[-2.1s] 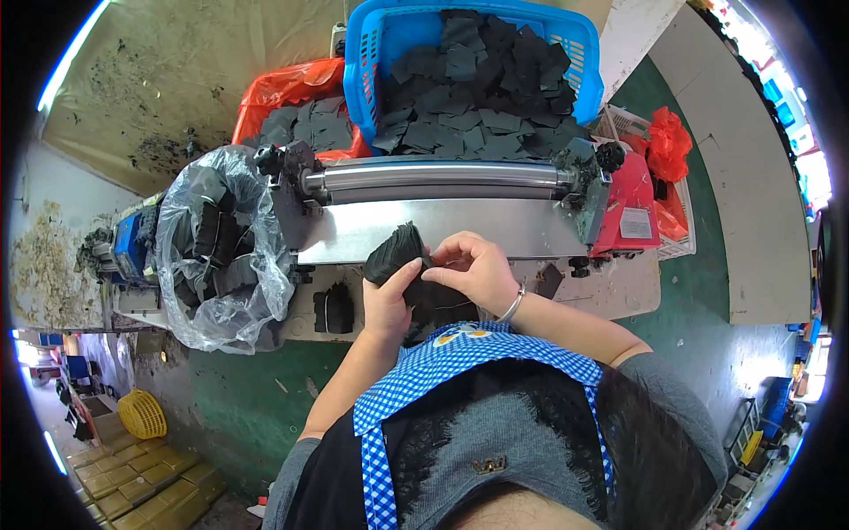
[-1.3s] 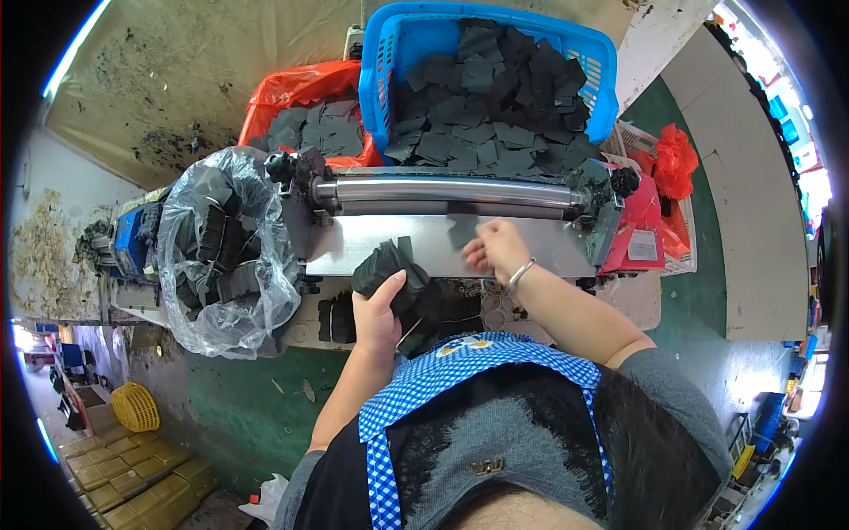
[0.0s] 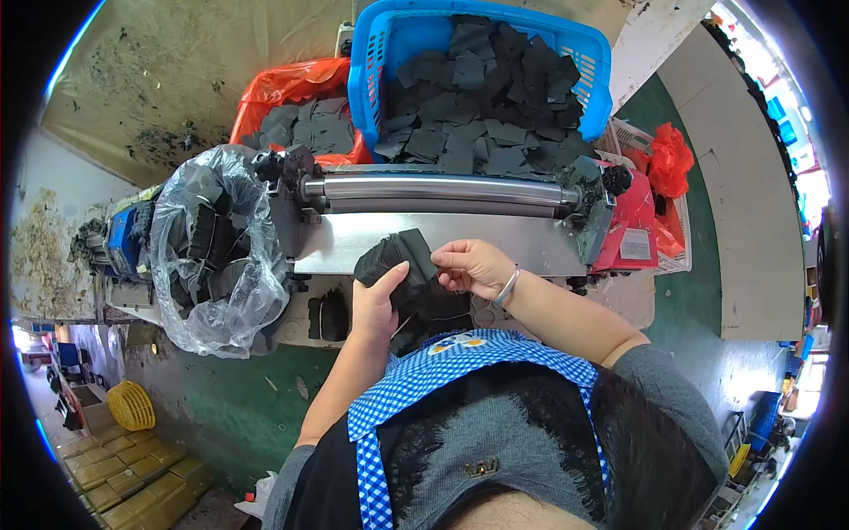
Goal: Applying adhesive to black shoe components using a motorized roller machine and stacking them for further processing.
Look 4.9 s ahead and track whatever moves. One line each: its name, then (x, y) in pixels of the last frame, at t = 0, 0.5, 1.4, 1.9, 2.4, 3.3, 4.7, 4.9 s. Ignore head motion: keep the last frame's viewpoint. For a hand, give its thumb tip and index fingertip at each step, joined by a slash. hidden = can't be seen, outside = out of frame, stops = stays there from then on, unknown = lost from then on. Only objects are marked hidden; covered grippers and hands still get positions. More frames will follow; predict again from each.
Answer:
black shoe piece: (418, 252) (456, 222) hidden hidden hidden hidden hidden hidden
left hand: (407, 267)/(407, 251) (391, 263)/(389, 249) (401, 263)/(398, 252) (402, 266)/(403, 254) (393, 262)/(399, 250) (401, 260)/(395, 248) (409, 251)/(407, 245) (407, 251)/(406, 243)
right hand: (437, 255)/(435, 260) (464, 220)/(463, 228) (434, 251)/(435, 260) (432, 261)/(433, 268) (437, 254)/(436, 263) (458, 226)/(459, 240) (430, 259)/(434, 265) (439, 253)/(439, 263)

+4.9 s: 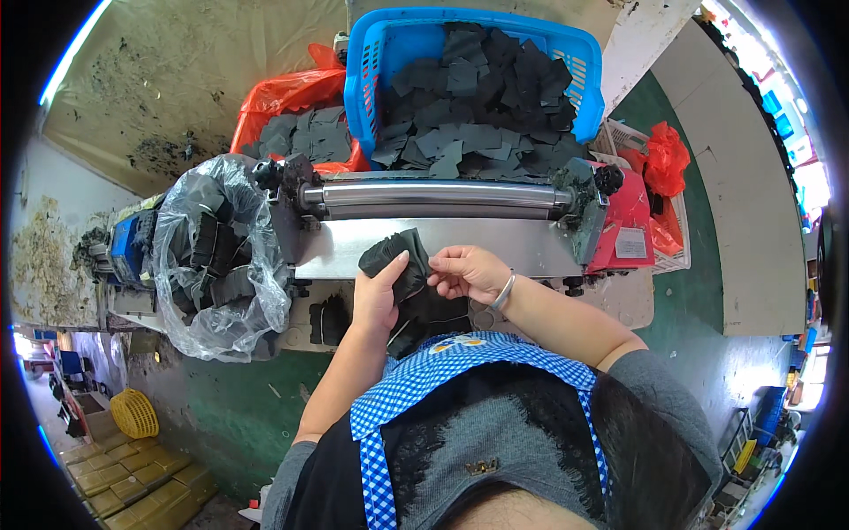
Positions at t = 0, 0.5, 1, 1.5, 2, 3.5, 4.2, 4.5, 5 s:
black shoe piece: (418, 252) (427, 243) (453, 220) hidden hidden hidden hidden hidden hidden
left hand: (405, 255)/(404, 248) (400, 253)/(401, 247) (399, 253)/(399, 249) (401, 251)/(403, 247) (396, 248)/(399, 247) (391, 245)/(398, 245) (417, 267)/(422, 260) (407, 268)/(408, 258) (399, 267)/(393, 255)
right hand: (436, 257)/(437, 266) (445, 246)/(446, 260) (451, 230)/(450, 242) (424, 263)/(428, 264) (457, 228)/(455, 242) (431, 258)/(434, 263) (428, 272)/(427, 269) (429, 269)/(426, 271) (438, 265)/(434, 271)

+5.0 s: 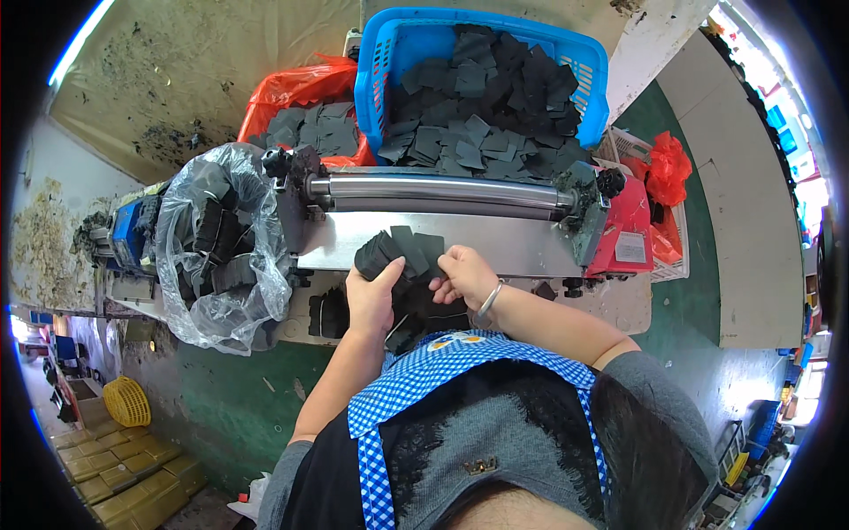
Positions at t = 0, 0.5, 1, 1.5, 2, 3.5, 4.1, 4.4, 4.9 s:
black shoe piece: (428, 253) (460, 226) hidden hidden hidden hidden hidden hidden hidden
black shoe piece: hidden hidden hidden (424, 248) (469, 221) hidden hidden hidden hidden
right hand: (440, 261)/(436, 266) (460, 227)/(460, 240) (440, 249)/(438, 258) (442, 248)/(441, 257) (462, 225)/(460, 236) (466, 221)/(458, 230) (448, 239)/(443, 249) (429, 262)/(426, 259) (447, 239)/(440, 245)

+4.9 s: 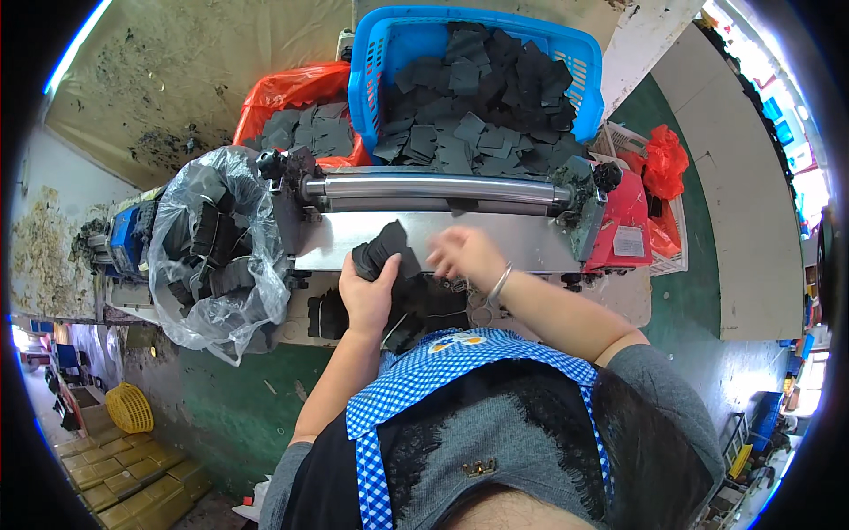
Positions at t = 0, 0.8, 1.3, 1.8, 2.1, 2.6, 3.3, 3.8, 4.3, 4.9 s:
black shoe piece: hidden hidden hidden hidden (422, 248) (443, 228) hidden hidden hidden hidden
left hand: (398, 258)/(384, 249) (398, 256)/(389, 245) (400, 258)/(392, 247) (402, 254)/(391, 245) (407, 256)/(398, 248) (404, 256)/(395, 247) (395, 255)/(390, 246) (409, 261)/(404, 251) (400, 269)/(396, 258) (398, 264)/(396, 255)
right hand: (443, 238)/(437, 244) (449, 230)/(443, 238) (464, 218)/(458, 228) (456, 222)/(450, 232) (436, 249)/(432, 256) (452, 229)/(449, 238) (437, 249)/(440, 262) (421, 273)/(423, 252) (417, 277)/(414, 260) (411, 276)/(410, 268)

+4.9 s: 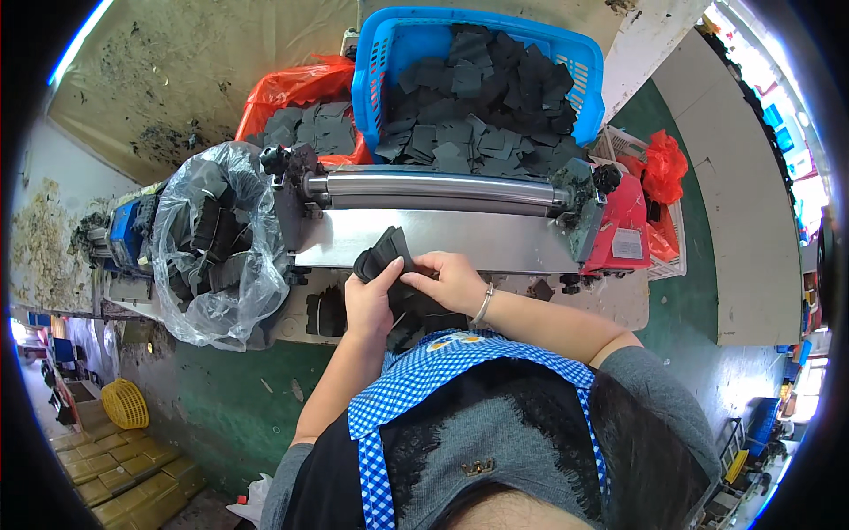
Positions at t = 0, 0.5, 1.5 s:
black shoe piece: (401, 248) (453, 207) hidden
right hand: (411, 273)/(410, 266) (434, 238)/(429, 248) (445, 225)/(438, 236)

